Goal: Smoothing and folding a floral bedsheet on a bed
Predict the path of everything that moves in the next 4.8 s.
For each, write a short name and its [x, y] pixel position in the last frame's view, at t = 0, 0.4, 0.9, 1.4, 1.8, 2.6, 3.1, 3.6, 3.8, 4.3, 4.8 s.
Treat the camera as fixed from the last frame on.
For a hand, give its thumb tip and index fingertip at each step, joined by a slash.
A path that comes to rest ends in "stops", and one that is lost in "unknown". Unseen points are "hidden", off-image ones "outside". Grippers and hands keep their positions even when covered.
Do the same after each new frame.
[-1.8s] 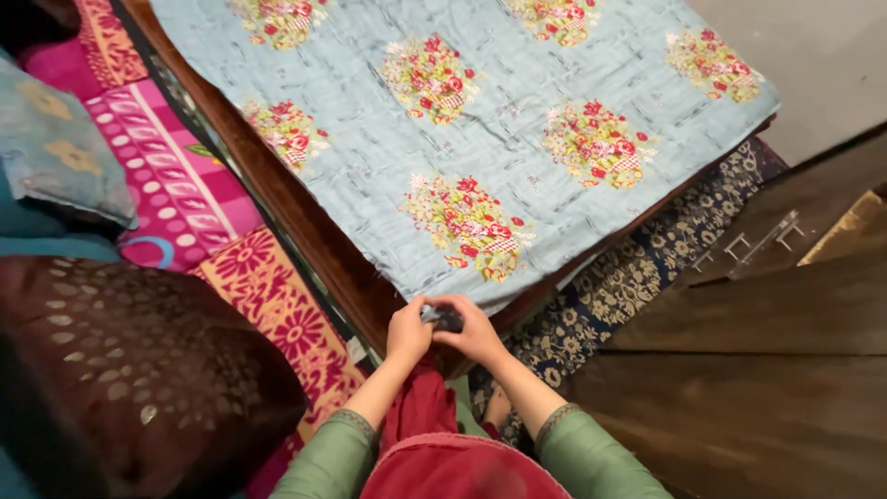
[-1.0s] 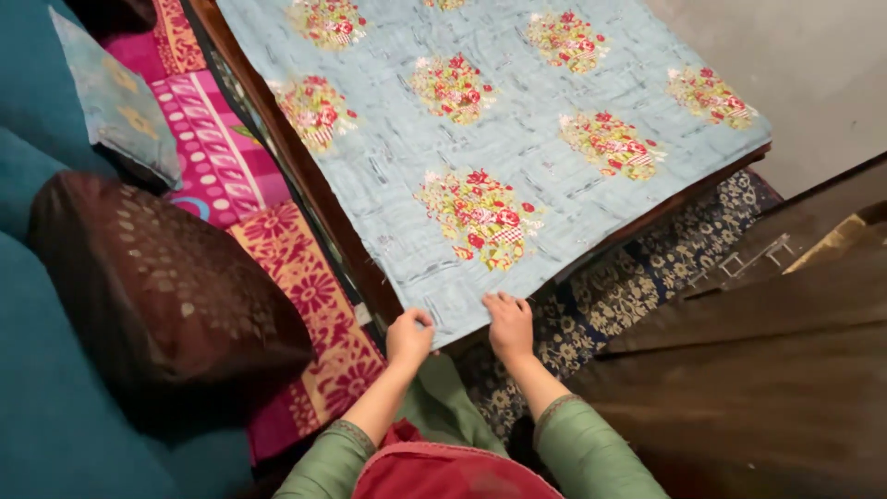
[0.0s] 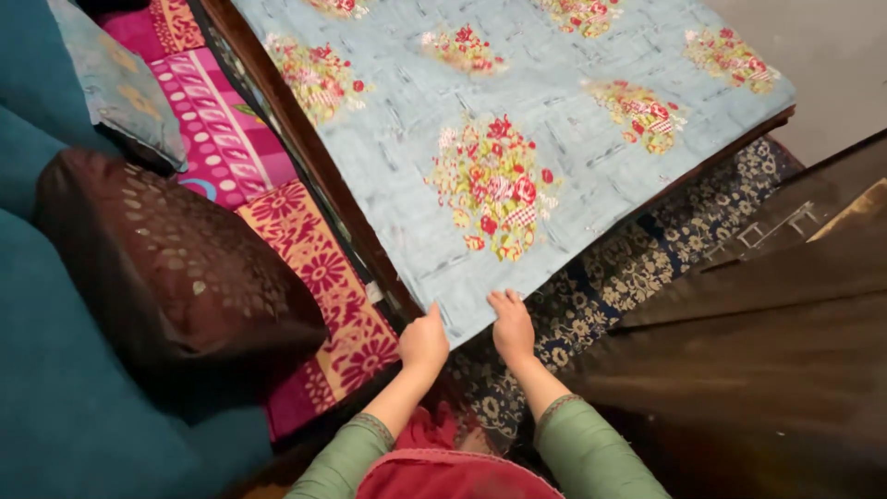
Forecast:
light blue floral bedsheet: [492, 111] [478, 130] [473, 124] [478, 87] [470, 96] [466, 138] [459, 115] [469, 71] [473, 61] [483, 41] [492, 36]
left hand: [437, 330]/[434, 311] [428, 321]/[429, 329] [428, 294]/[426, 295] [427, 243]/[422, 249] [419, 309]/[413, 312] [418, 337]/[417, 342] [427, 303]/[431, 300] [467, 237]/[470, 213] [493, 222]/[493, 194] [508, 165]/[507, 137] [496, 134]/[492, 108]
right hand: [504, 311]/[488, 293] [498, 310]/[484, 293] [497, 305]/[485, 288] [509, 263]/[493, 237] [484, 319]/[471, 308] [462, 333]/[456, 329] [457, 315]/[461, 300] [515, 260]/[523, 240] [550, 242]/[557, 221] [581, 191]/[590, 172] [587, 168]/[591, 151]

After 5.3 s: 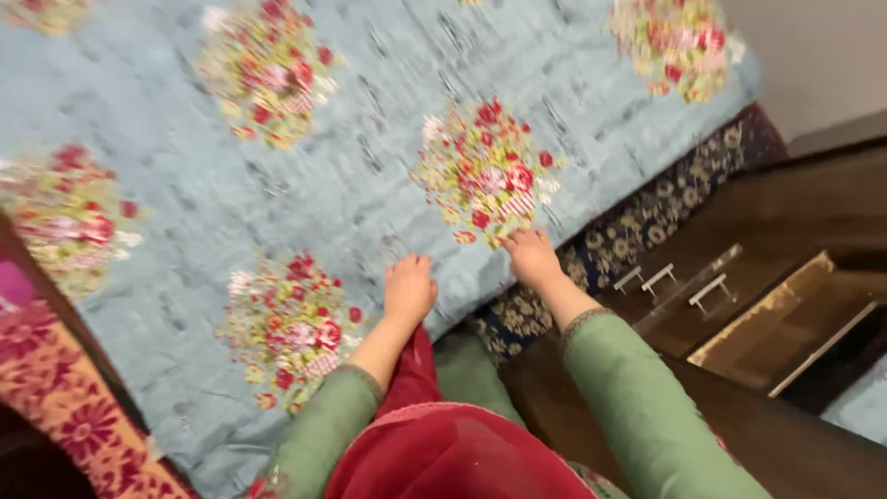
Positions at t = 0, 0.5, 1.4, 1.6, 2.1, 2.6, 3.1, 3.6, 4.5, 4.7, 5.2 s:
light blue floral bedsheet: [319, 159] [511, 44] outside outside outside outside outside outside outside outside outside
left hand: [431, 283]/[426, 265] [519, 266]/[520, 224] [589, 234]/[577, 218] [569, 221]/[567, 217] [599, 182]/[588, 182] [697, 137]/[687, 130] [700, 103]/[697, 106] [656, 155]/[647, 160] [660, 18]/[648, 21] [672, 45]/[655, 51] [663, 148]/[654, 166]
right hand: [512, 260]/[504, 244] [563, 229]/[550, 218] [587, 212]/[592, 211] [610, 208]/[613, 198] [692, 147]/[678, 141] [735, 118]/[734, 110] [745, 106]/[728, 71] [784, 83]/[775, 93] outside outside outside

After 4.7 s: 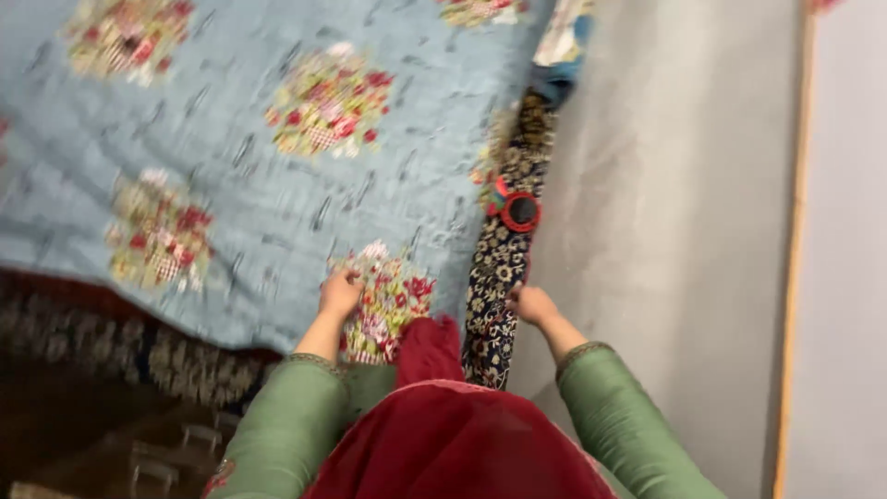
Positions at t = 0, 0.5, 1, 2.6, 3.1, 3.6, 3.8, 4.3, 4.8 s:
light blue floral bedsheet: [249, 146] [253, 216] [219, 214] outside outside outside outside outside outside
left hand: [361, 283]/[358, 276] [308, 347]/[299, 353] [314, 339]/[307, 353] [184, 292]/[185, 293] [154, 232]/[156, 233] outside outside outside outside
right hand: [505, 305]/[505, 299] [453, 277]/[452, 272] [413, 278]/[411, 274] [554, 320]/[556, 303] [430, 106]/[451, 121] outside outside outside outside

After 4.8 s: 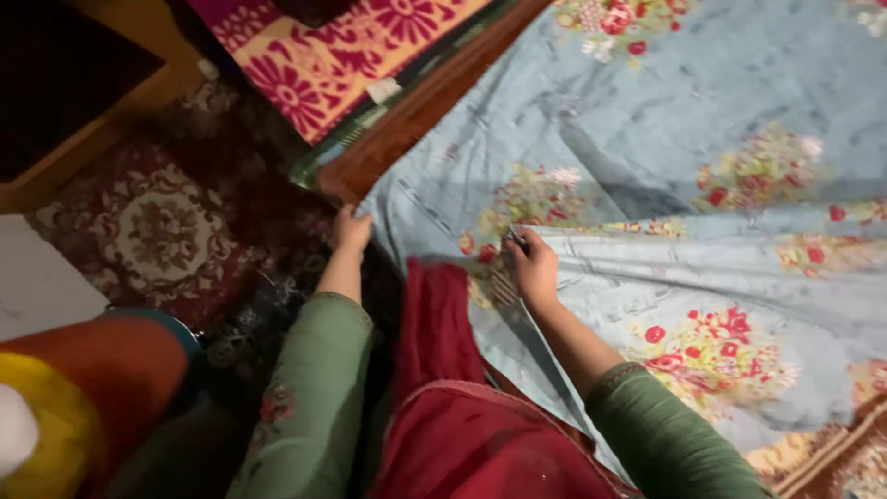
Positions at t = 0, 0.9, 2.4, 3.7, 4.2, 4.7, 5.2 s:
light blue floral bedsheet: [658, 194] [852, 240] outside outside [844, 222] outside outside
left hand: [373, 212]/[357, 203] [576, 190]/[588, 191] [843, 112]/[814, 130] [685, 61]/[677, 55] [631, 177]/[625, 168] [640, 340]/[639, 327] [702, 384]/[739, 382]
right hand: [509, 244]/[511, 237] [597, 211]/[606, 199] [698, 375]/[713, 366] [804, 466]/[800, 456] [664, 381]/[669, 370] [656, 292]/[655, 289] [682, 368]/[677, 352]

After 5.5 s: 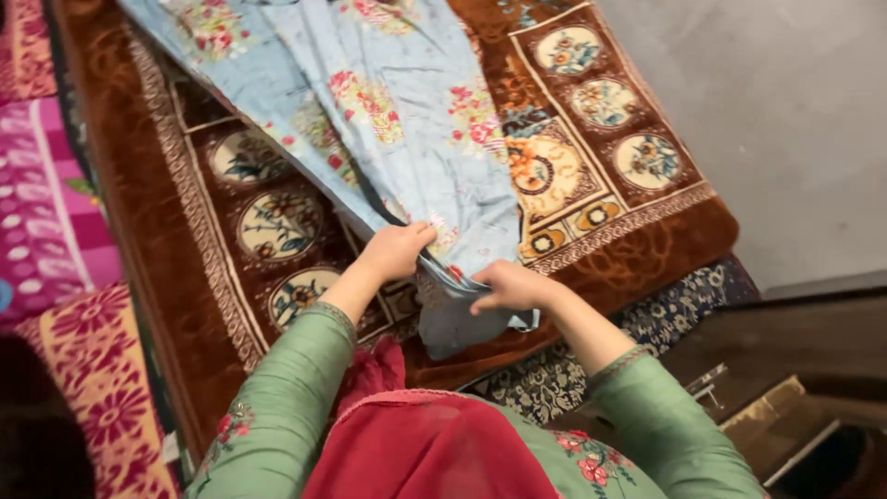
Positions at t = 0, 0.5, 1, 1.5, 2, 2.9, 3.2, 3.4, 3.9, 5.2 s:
light blue floral bedsheet: [381, 118] [410, 109] [466, 141] [518, 152] [521, 131] [460, 93] [432, 114] [424, 126] [413, 132] [425, 155]
left hand: [417, 255]/[429, 243] [470, 238]/[452, 208] [543, 264]/[543, 256] [590, 260]/[632, 233] [588, 200]/[587, 196] [586, 220]/[589, 213] [567, 250]/[570, 230] [543, 266]/[549, 248] [509, 270]/[517, 254] [443, 261]/[443, 250]
right hand: [474, 311]/[473, 297] [655, 269]/[647, 258] [801, 249]/[806, 230] [819, 268]/[823, 249] [811, 287]/[821, 276] [615, 248]/[642, 198] [570, 254]/[557, 235] [546, 270]/[539, 254] [535, 277]/[547, 269] [626, 313]/[638, 311]

